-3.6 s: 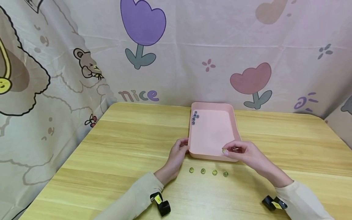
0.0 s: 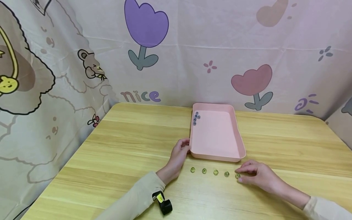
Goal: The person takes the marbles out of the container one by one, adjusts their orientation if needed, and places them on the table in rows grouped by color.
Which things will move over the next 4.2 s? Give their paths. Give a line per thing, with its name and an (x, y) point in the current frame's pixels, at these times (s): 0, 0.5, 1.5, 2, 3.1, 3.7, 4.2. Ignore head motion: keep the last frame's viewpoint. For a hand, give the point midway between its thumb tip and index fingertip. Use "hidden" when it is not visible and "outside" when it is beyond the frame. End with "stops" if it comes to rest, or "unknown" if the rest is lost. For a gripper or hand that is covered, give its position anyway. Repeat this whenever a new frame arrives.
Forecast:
right hand: (234, 178) (236, 178) (250, 145) (243, 140) (237, 142) (230, 144) (223, 134)

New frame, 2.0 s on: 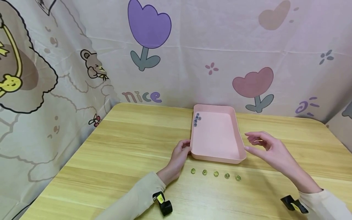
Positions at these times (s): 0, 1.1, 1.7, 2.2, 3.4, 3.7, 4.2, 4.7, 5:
right hand: (244, 142) (238, 143) (231, 145) (224, 136) (202, 120) (200, 118) (196, 121) (193, 124) (193, 124)

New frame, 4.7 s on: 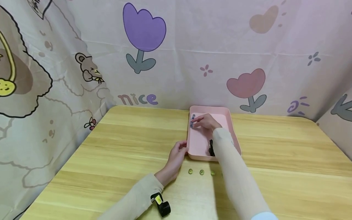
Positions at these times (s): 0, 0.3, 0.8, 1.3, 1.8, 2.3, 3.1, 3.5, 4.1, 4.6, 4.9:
blue glass marble: (191, 126) (192, 126) (192, 125) (192, 124) (192, 123) (194, 119) (200, 112) (199, 112) (203, 120) (205, 121) (206, 122)
right hand: (190, 125) (189, 125) (189, 126) (188, 126) (188, 125) (190, 121) (197, 112) (196, 112) (200, 121) (201, 123) (203, 123)

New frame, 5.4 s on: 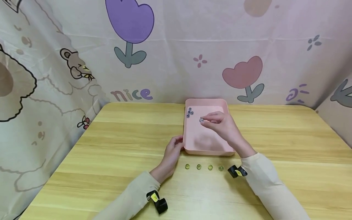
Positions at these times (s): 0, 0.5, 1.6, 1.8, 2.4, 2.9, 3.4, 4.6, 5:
blue glass marble: (202, 120) (203, 128) (194, 167) (191, 177) (186, 187) stops
right hand: (199, 121) (200, 130) (191, 169) (187, 178) (180, 190) (180, 188) (180, 188) (181, 188) (184, 189)

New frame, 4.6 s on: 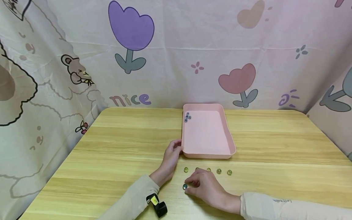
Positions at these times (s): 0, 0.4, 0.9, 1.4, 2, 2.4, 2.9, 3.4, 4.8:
right hand: (181, 190) (183, 191) (187, 192) (188, 176) (194, 151) (196, 139) (191, 118) (186, 114) (182, 122)

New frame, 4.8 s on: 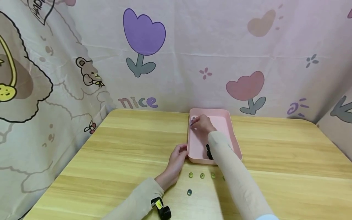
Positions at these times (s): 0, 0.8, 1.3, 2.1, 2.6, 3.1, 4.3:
blue glass marble: (191, 125) (194, 117) (199, 108) (201, 103) (205, 107) (205, 110) (203, 124)
right hand: (189, 126) (191, 116) (195, 108) (199, 104) (203, 108) (203, 111) (201, 125)

